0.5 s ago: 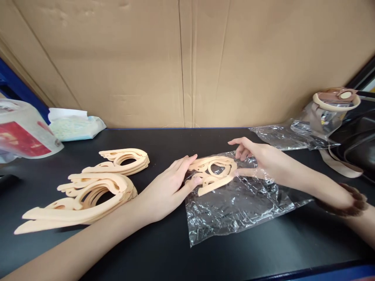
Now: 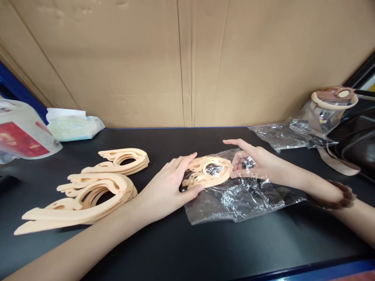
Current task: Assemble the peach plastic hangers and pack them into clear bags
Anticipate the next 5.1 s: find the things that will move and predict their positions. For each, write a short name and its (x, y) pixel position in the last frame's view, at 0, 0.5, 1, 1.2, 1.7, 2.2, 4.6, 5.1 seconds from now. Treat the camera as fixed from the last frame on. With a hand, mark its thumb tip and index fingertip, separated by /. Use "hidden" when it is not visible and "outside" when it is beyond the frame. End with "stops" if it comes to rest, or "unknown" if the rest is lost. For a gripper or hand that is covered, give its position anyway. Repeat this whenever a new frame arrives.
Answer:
peach folding hanger: (208, 172) (207, 171) (206, 166) stops
clear plastic bag: (237, 190) (234, 188) (230, 189) (229, 189) (227, 186) (228, 183) (223, 183) (223, 183)
left hand: (202, 185)/(197, 155) (200, 185)/(197, 155) (199, 184)/(198, 154) (199, 187)/(199, 155) (195, 176)/(194, 150) (197, 179)/(193, 156) unknown

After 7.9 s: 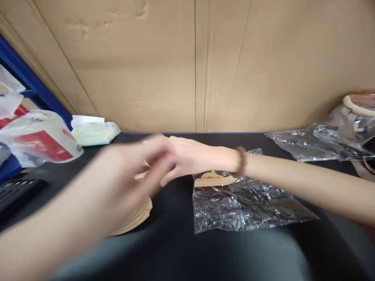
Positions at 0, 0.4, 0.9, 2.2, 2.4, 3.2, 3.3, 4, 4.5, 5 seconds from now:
peach folding hanger: (139, 164) (145, 154) (256, 149) (232, 189) (231, 190) (299, 175) (289, 182) (253, 197) (230, 206) (226, 205)
clear plastic bag: (244, 199) (244, 199) (244, 199) (244, 199) (244, 199) (244, 199) (244, 199) (248, 196) (240, 193) (239, 193)
right hand: (161, 178)/(146, 144) (153, 162)/(136, 134) (260, 165)/(259, 123) (238, 214)/(237, 172) (238, 215)/(235, 172) (310, 188)/(279, 150) (305, 200)/(269, 155) (281, 200)/(253, 162) (262, 210)/(239, 170) (267, 187)/(241, 164)

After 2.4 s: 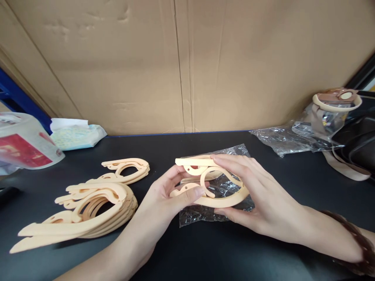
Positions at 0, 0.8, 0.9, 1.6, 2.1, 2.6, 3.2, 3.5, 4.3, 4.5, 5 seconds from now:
peach folding hanger: (212, 182) (276, 165) (267, 173) (237, 190) (215, 199) (210, 198) (205, 199) stops
peach folding hanger: (123, 169) (123, 169) (123, 169) (123, 169) (123, 169) (123, 169) (123, 169) (123, 169) (126, 167) (138, 152) (240, 177)
clear plastic bag: (223, 187) (223, 187) (223, 187) (230, 188) (223, 186) stops
left hand: (208, 182)/(203, 172) (201, 190)/(201, 172) (202, 191)/(201, 171) (205, 218)/(201, 172) (206, 218)/(201, 175) (200, 214)/(197, 171) (195, 211)/(199, 172) (189, 185)/(184, 142) (131, 167)/(145, 156) (145, 159)/(158, 141) (234, 183)/(252, 126)
right hand: (219, 205)/(212, 163) (284, 177)/(258, 144) (280, 188)/(250, 150) (261, 190)/(236, 157) (243, 200)/(222, 165) (245, 177)/(224, 159) (244, 172)/(231, 155) (245, 162)/(236, 147) (248, 156)/(242, 151) (245, 158)/(239, 151) (242, 189)/(238, 153)

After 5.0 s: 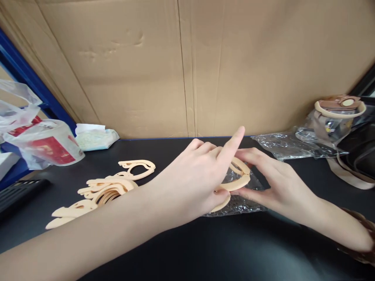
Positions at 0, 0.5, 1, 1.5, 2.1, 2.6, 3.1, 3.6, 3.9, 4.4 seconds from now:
peach folding hanger: (229, 176) (222, 170) (228, 171) (270, 174) (224, 187) (220, 198) (210, 195) (206, 194) stops
clear plastic bag: (236, 199) (236, 199) (236, 199) (225, 186) (220, 184) (226, 190) (219, 186) stops
left hand: (226, 182)/(241, 132) (214, 195)/(211, 148) (225, 193)/(219, 150) (206, 209)/(198, 171) (204, 218)/(196, 170) (199, 217)/(196, 169) (197, 212)/(194, 167) (200, 215)/(195, 168) (201, 214)/(197, 169) (185, 192)/(181, 154)
right hand: (233, 188)/(229, 155) (240, 186)/(235, 169) (236, 188)/(229, 153) (273, 183)/(256, 153) (242, 201)/(224, 164) (247, 198)/(223, 166) (237, 203)/(217, 163) (232, 196)/(216, 169) (228, 193)/(212, 172) (239, 169)/(232, 145)

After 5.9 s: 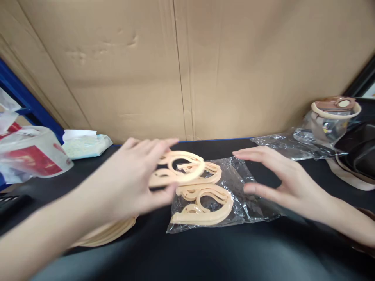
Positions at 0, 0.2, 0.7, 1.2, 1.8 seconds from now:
peach folding hanger: (176, 169) (234, 213) (270, 163) (225, 185) (208, 186)
clear plastic bag: (223, 196) (223, 196) (227, 194) (229, 200) (227, 201)
left hand: (175, 178)/(177, 148) (226, 231)/(234, 180) (202, 196)/(194, 166) (200, 204)/(195, 172) (201, 206)/(200, 174)
right hand: (243, 190)/(235, 159) (251, 255)/(227, 178) (269, 170)/(258, 140) (242, 205)/(224, 165) (233, 189)/(221, 166)

